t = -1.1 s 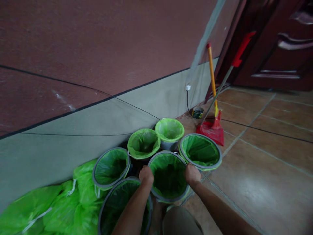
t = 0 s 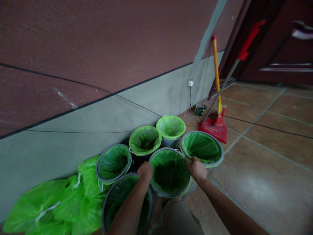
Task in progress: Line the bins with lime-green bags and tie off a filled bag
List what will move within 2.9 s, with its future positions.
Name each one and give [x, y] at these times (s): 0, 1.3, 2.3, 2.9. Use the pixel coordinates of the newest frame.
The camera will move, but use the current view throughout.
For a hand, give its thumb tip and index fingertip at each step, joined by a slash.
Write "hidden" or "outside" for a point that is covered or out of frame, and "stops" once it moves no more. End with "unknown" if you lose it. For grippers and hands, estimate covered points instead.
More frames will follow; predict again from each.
grey plastic bin ring: [202, 148] [204, 145] [197, 153] [197, 153]
left hand: [151, 166]/[147, 166] [127, 172]/[128, 172] [128, 173]/[128, 170] [126, 169]/[126, 167]
right hand: [189, 160]/[192, 160] [196, 157]/[196, 158] [163, 162]/[163, 160] [130, 166]/[126, 163]

